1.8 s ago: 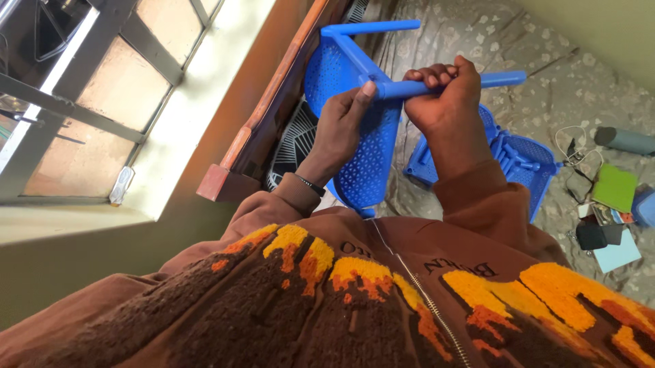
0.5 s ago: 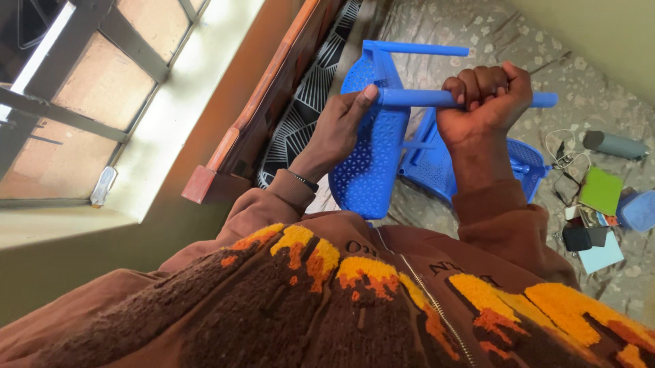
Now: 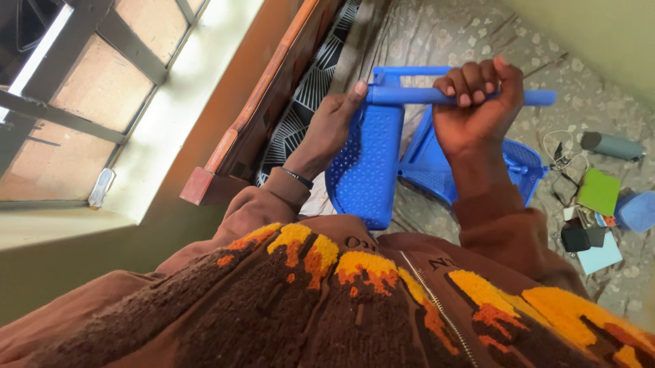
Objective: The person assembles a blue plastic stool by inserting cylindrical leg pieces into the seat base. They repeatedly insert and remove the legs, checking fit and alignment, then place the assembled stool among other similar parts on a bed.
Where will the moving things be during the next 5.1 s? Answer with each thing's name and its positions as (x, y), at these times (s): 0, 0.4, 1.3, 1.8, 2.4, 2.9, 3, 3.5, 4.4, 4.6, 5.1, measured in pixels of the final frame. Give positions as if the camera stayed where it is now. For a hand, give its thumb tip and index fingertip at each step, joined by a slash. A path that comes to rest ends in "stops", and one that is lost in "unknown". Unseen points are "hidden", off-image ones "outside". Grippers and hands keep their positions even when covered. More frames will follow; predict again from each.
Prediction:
blue perforated plastic basket tray: (368, 153) (360, 134) (363, 141) (368, 106) (362, 130) (373, 123) (372, 127) (364, 134) (365, 146) (366, 148) (361, 150)
blue plastic tube leg: (463, 96) (461, 113) (454, 132) (447, 136) (441, 133) (463, 117) (460, 119) (457, 124) (440, 145) (438, 144) (439, 159)
blue plastic tube leg: (420, 71) (402, 50) (435, 64) (443, 31) (430, 52) (437, 29) (433, 37) (420, 56) (440, 77) (440, 79) (439, 94)
left hand: (363, 84)/(378, 118) (376, 96)/(372, 123) (378, 99)/(371, 126) (384, 107)/(373, 128) (382, 102)/(359, 130) (376, 90)/(376, 119) (376, 89)/(372, 120) (376, 92)/(374, 125) (375, 120)/(363, 138) (374, 118)/(365, 135) (377, 123)/(367, 138)
right hand: (509, 57)/(497, 88) (555, 78)/(557, 85) (463, 110)/(467, 142) (437, 110)/(449, 150) (433, 107)/(441, 144) (432, 79)/(445, 123) (433, 78)/(447, 122) (432, 88)/(444, 121) (414, 147)/(422, 160) (408, 148)/(414, 143) (402, 158)/(418, 157)

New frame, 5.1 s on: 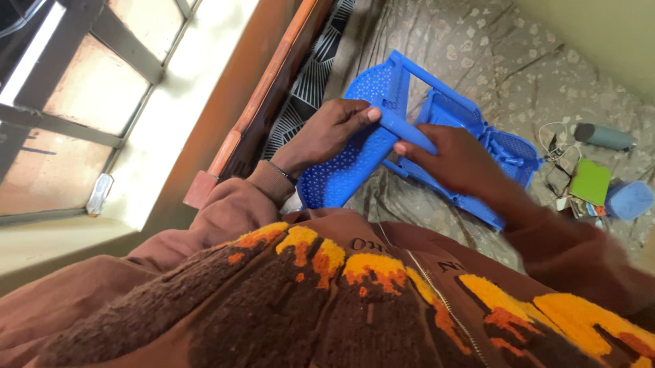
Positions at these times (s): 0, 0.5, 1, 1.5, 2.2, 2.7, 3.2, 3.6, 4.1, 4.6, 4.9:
blue perforated plastic basket tray: (358, 141) (351, 149) (351, 143) (340, 142) (342, 131) (331, 135) (326, 131) (331, 141) (340, 139) (359, 145) (354, 142)
blue plastic tube leg: (435, 150) (432, 144) (430, 138) (425, 154) (414, 112) (426, 114) (420, 111) (409, 93) (436, 93) (474, 61) (456, 76)
blue plastic tube leg: (438, 85) (443, 95) (434, 84) (417, 88) (400, 45) (389, 50) (393, 42) (363, 57) (386, 41) (401, 53) (421, 51)
left hand: (376, 113)/(364, 129) (369, 104)/(360, 122) (364, 96)/(356, 110) (355, 111)/(360, 125) (344, 111)/(338, 127) (338, 109)/(330, 129) (331, 105)/(334, 120) (332, 100)/(329, 122) (329, 95)/(337, 126) (336, 73)/(356, 120) (332, 76)/(345, 120)
right hand: (399, 149)/(413, 149) (428, 145)/(435, 172) (410, 145)/(423, 147) (409, 131)/(406, 163) (372, 107)/(392, 113) (376, 99)/(398, 129) (391, 107)/(409, 130) (370, 103)/(383, 86) (478, 44)/(464, 78) (493, 17)/(488, 73) (462, 54)/(433, 76)

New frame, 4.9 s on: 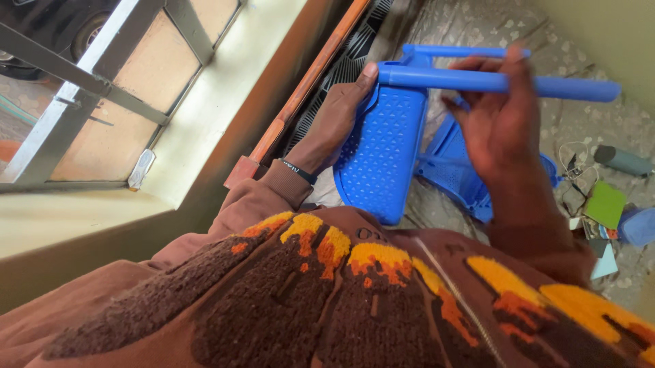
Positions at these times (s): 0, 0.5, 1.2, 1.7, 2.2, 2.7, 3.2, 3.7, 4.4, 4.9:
blue perforated plastic basket tray: (383, 138) (382, 121) (368, 133) (369, 123) (382, 88) (386, 107) (382, 102) (381, 98) (386, 91) (385, 97)
blue plastic tube leg: (501, 83) (486, 133) (452, 124) (444, 124) (441, 135) (447, 135) (456, 130) (448, 153) (455, 141) (449, 134)
blue plastic tube leg: (469, 52) (456, 43) (435, 67) (442, 44) (497, 3) (470, 41) (457, 30) (465, 38) (472, 18) (472, 25)
left hand: (371, 67)/(377, 115) (393, 94)/(379, 129) (378, 78)/(367, 117) (383, 60)/(384, 80) (389, 100)/(393, 74) (399, 97)/(374, 114) (397, 104)/(370, 122) (397, 116)/(373, 127) (401, 116)/(387, 120) (394, 98)/(374, 119)
right hand: (511, 61)/(476, 80) (442, 100)/(448, 120) (409, 107)/(426, 124) (408, 117)/(421, 125) (401, 130)/(417, 128) (406, 125)/(434, 131) (410, 130)/(429, 132) (408, 132)/(423, 165) (418, 128)/(427, 158) (409, 119)/(427, 125)

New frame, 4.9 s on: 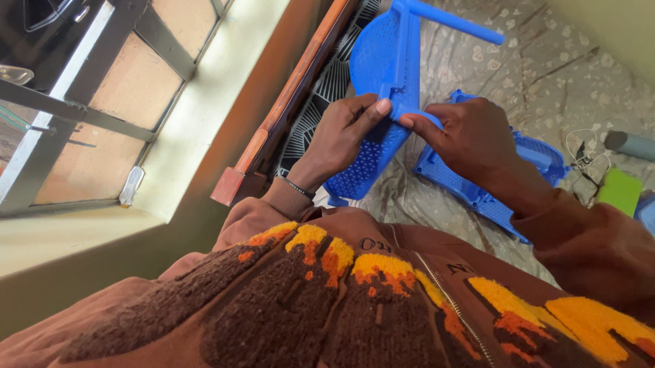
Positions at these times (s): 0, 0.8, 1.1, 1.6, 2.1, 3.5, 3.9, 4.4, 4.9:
blue perforated plastic basket tray: (377, 102) (380, 91) (380, 97) (388, 84) (392, 85) (389, 98) (380, 104) (383, 93) (385, 120)
blue plastic tube leg: (445, 133) (457, 138) (461, 144) (468, 148) (476, 169) (468, 181) (473, 155) (482, 157) (457, 123)
blue plastic tube leg: (456, 22) (469, 12) (465, 27) (492, 10) (497, 21) (483, 51) (474, 38) (479, 29) (491, 42)
left hand: (386, 103)/(369, 124) (386, 106)/(370, 121) (385, 106)/(372, 119) (387, 114)/(377, 123) (384, 115)/(375, 121) (380, 109)/(374, 113) (379, 99)/(365, 118) (380, 104)/(368, 122) (369, 97)/(366, 121)
right hand: (403, 122)/(423, 126) (416, 142)/(426, 134) (410, 143)/(423, 140) (411, 144)/(420, 148) (422, 139)/(401, 161) (409, 133)/(396, 161) (397, 139)/(415, 127) (405, 142)/(423, 130) (419, 128)/(435, 114)

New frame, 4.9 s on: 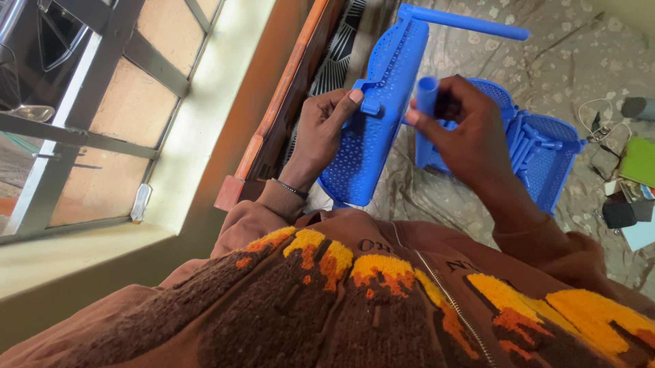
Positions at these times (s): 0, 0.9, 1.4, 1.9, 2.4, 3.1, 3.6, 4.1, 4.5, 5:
blue perforated plastic basket tray: (376, 114) (371, 111) (382, 102) (383, 110) (386, 107) (395, 103) (380, 108) (378, 111) (366, 93) (383, 73)
blue plastic tube leg: (426, 104) (480, 119) (470, 126) (478, 112) stops
blue plastic tube leg: (471, 24) (433, 21) hidden hidden hidden (469, 23) (447, 5) (464, 11) (452, 53) (460, 65)
left hand: (356, 93)/(358, 118) (357, 87)/(361, 108) (368, 92)/(375, 99) (364, 95)/(374, 104) (356, 85)/(362, 96) (386, 168)/(386, 142) (389, 74)/(389, 67) (391, 71)/(392, 60) (363, 25)/(383, 44) (382, 38)/(397, 65)
right hand: (409, 118)/(423, 102) (480, 154)/(472, 150) (456, 153)/(448, 154) (446, 143)/(429, 153) (404, 138)/(395, 144) (396, 96)/(397, 86) (386, 121)/(395, 90) (395, 80)/(402, 50) (404, 84)/(400, 77) (428, 46)/(434, 73)

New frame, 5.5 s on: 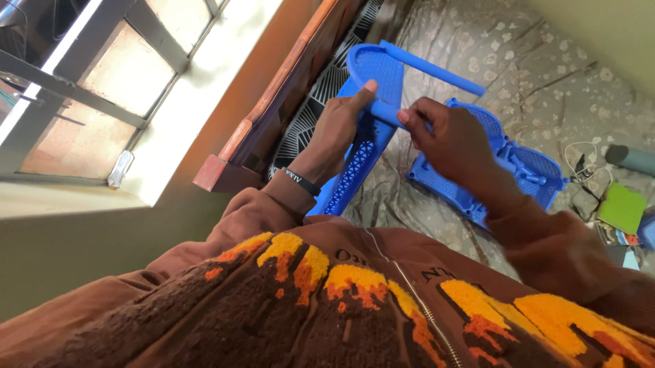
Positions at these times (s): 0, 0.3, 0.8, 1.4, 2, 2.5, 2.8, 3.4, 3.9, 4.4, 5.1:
blue perforated plastic basket tray: (363, 128) (379, 87) (372, 93) (369, 116) (370, 109) (374, 106) (366, 114) (357, 108) stops
blue plastic tube leg: (442, 138) (447, 156) (433, 137) (428, 129) (426, 137) (428, 159) (443, 124) (430, 126) (422, 126) (422, 127) (423, 134)
left hand: (371, 85)/(381, 118) (377, 99)/(392, 108) (371, 95)/(386, 110) (373, 104)/(387, 105) (364, 98)/(382, 100) (360, 100)/(376, 103) (358, 94)/(372, 103) (356, 99)/(372, 101) (357, 101)/(371, 111) (359, 102)/(372, 114) (366, 107)/(379, 118)
right hand: (402, 116)/(409, 128) (412, 125)/(406, 162) (392, 133)/(404, 136) (395, 133)/(412, 127) (404, 129)/(396, 144) (414, 126)/(392, 153) (404, 129)/(410, 118) (399, 125)/(403, 129) (397, 117)/(405, 137) (395, 118)/(397, 135) (399, 117)/(397, 140)

